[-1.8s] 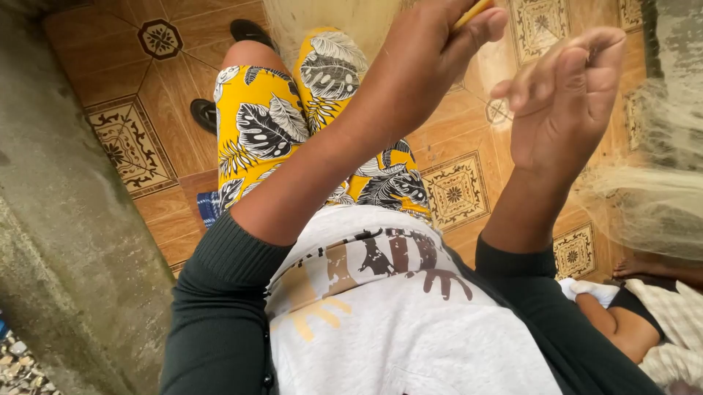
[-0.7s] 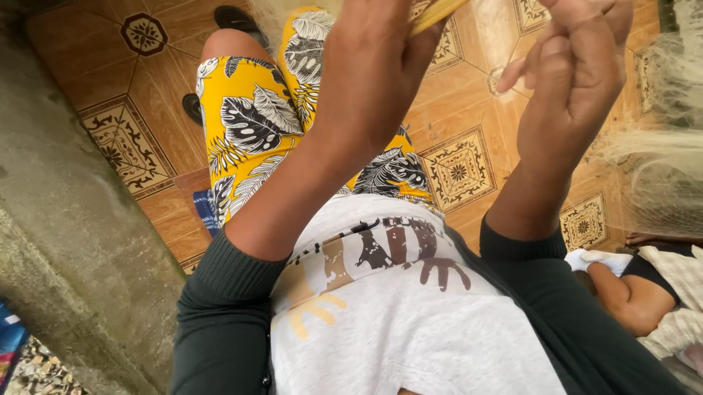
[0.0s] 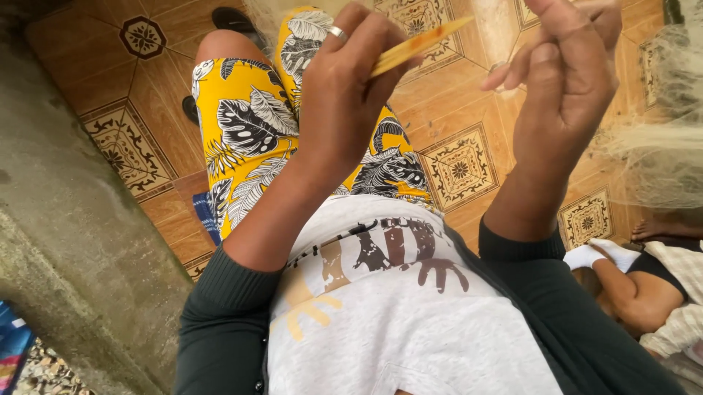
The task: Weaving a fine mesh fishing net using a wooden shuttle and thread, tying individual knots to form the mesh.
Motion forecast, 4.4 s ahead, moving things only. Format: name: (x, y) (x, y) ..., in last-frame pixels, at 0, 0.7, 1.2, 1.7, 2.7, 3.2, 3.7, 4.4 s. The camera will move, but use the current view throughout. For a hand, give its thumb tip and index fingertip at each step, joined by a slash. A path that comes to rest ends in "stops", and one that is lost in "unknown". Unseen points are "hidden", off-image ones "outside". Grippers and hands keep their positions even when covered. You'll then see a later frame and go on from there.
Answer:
yellow wooden netting shuttle: (415, 46) (346, 26) (421, 41) (438, 77) (405, 66) (398, 113) (382, 117) (328, 76)
fine pale mesh fishing net: (659, 151) (642, 152) (658, 154) (657, 154) (662, 148) (643, 150) (635, 146) (620, 152)
left hand: (420, 47)/(397, 61) (404, 19)/(391, 52) (431, 51)/(425, 48) (396, 91)/(432, 59) (420, 73)/(404, 71) (356, 65)/(358, 72) (377, 84)/(383, 86) (381, 77)/(377, 97)
right hand: (552, 45)/(523, 4) (528, 37)/(499, 33) (508, 41)/(475, 10) (480, 48)/(448, 10) (471, 45)/(433, 24) (404, 59)/(379, 64) (373, 98)/(363, 96) (390, 84)/(377, 96)

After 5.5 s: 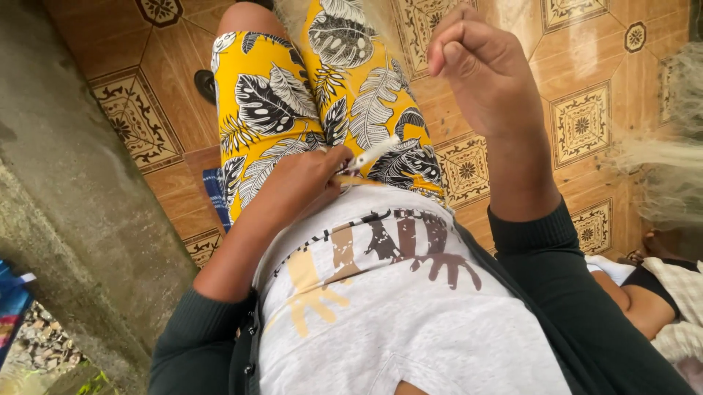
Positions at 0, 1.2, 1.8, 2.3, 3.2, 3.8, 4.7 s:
yellow wooden netting shuttle: (354, 180) (368, 152) (364, 161) (363, 165) (354, 190) (358, 184) (378, 45)
small metal scissors: (360, 161) (379, 121) (372, 120) (370, 124) (363, 176) (354, 175) (354, 173)
left hand: (328, 182)/(344, 164) (349, 156)/(352, 114) (338, 160)/(340, 124) (330, 161)/(335, 136) (342, 192)/(342, 170) (320, 174)/(328, 180) (386, 50)/(377, 52)
right hand: (443, 49)/(433, 68) (433, 101)/(422, 114) (429, 97)/(414, 113) (426, 101)/(417, 120) (458, 73)/(451, 92) (471, 75)/(459, 91) (497, 67)/(479, 72)

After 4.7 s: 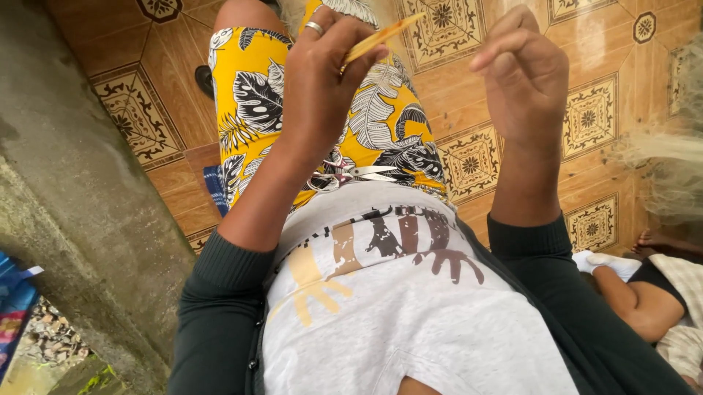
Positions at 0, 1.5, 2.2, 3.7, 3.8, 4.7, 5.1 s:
yellow wooden netting shuttle: (377, 39) outside outside outside outside outside outside
fine pale mesh fishing net: (670, 162) outside outside (693, 155) stops
left hand: (385, 44)/(376, 47) (431, 11)/(412, 35) (445, 6)/(436, 18) outside/(396, 23) outside/(394, 23) outside/(393, 10) outside/(414, 17)
right hand: (500, 61)/(482, 66) outside outside unknown

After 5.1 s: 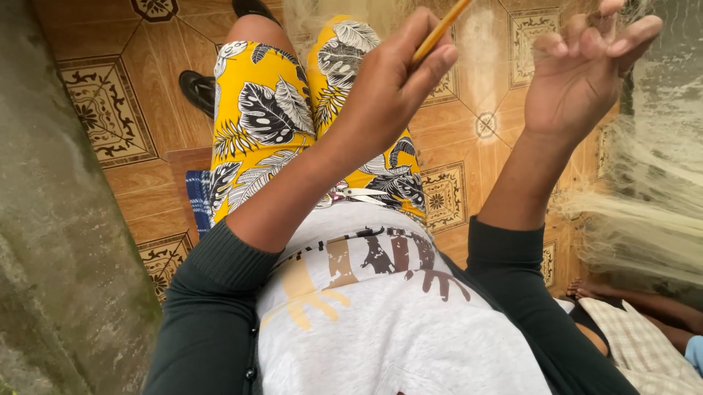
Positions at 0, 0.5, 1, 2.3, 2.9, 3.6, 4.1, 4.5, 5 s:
yellow wooden netting shuttle: (438, 33) (472, 47) (458, 53) (426, 48) (431, 65) (441, 79) (429, 80) (413, 85) (420, 91)
fine pale mesh fishing net: (643, 203) (647, 212) (643, 210) (656, 216) (643, 214) (635, 210) (632, 208) (629, 206) (643, 206)
left hand: (457, 52)/(440, 64) (469, 72)/(448, 83) (471, 69)/(455, 81) (443, 55)/(426, 65) (443, 73)/(429, 82) (449, 90)/(433, 100) (436, 95)/(426, 106) (421, 101)/(410, 104) (423, 111)/(415, 111)
right hand: (587, 33)/(619, 49) (583, 73)/(619, 30) (605, 37)/(637, 8) (545, 45)/(535, 66) (523, 58)/(490, 52) (488, 66)/(476, 55) (493, 88)/(469, 80) (481, 85)/(472, 81) (475, 99)/(468, 75)

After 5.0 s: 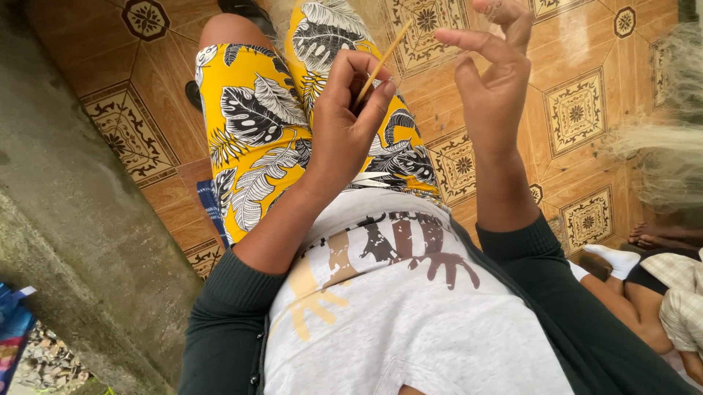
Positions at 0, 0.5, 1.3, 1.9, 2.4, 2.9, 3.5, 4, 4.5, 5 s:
yellow wooden netting shuttle: (382, 63) (379, 72) (363, 68) (358, 51) (334, 53) (303, 47) (357, 40) (451, 16) (382, 31) (378, 42)
fine pale mesh fishing net: (666, 148) (670, 146) (656, 149) (651, 149) (648, 152) (646, 151) (649, 148) (675, 146) (664, 144) (651, 145)
left hand: (391, 84)/(382, 86) (387, 94)/(384, 97) (378, 93)/(374, 95) (381, 75)/(375, 75) (368, 62)/(362, 61) (342, 55)/(335, 56) (381, 54)/(379, 55) (462, 46)/(439, 56) (403, 36)/(405, 45) (411, 31)/(420, 26)
right hand: (457, 55)/(441, 31) (447, 69)/(453, 47) (456, 26)/(472, 32) (508, 21)/(534, 9) (527, 8)/outside (540, 3)/outside (585, 22)/(562, 26) (601, 46)/(586, 50) (589, 48)/(582, 50) (588, 30)/(582, 36)

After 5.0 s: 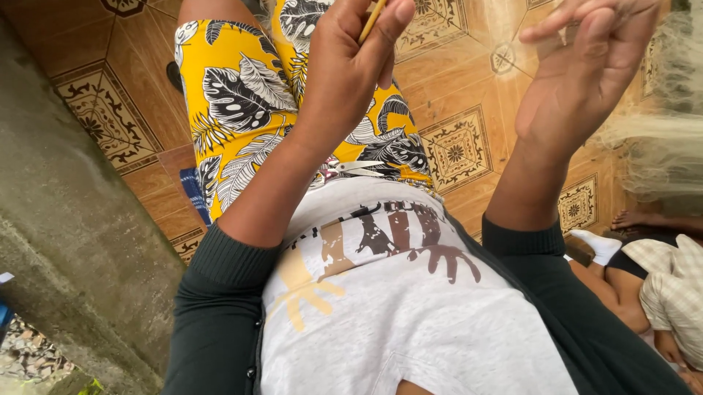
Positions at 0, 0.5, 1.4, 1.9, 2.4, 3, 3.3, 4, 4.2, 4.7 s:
yellow wooden netting shuttle: (372, 20) (362, 14) (410, 47) (414, 64) (420, 87) (440, 107) (423, 95) (291, 125) (358, 167) hidden
fine pale mesh fishing net: (659, 137) (659, 139) (653, 140) (656, 140) (667, 135) (671, 135) (671, 138) (678, 151) (683, 157) (701, 156)
left hand: (409, 8)/(418, 3) (393, 2)/outside (414, 44)/(408, 54) (416, 58)/(413, 63) (433, 72)/(427, 77) (443, 91)/(436, 92) (427, 89)/(425, 82) (338, 125)/(345, 79) (350, 139)/(365, 108) (302, 162)/(324, 144)
right hand: (599, 11)/(591, 19) outside (496, 20)/(471, 41) (502, 32)/(468, 43) (486, 39)/(463, 19) (459, 38)/(465, 29) (482, 39)/(488, 40) (477, 65)/(480, 63) (472, 67)/(475, 66) (473, 83)/(483, 75)

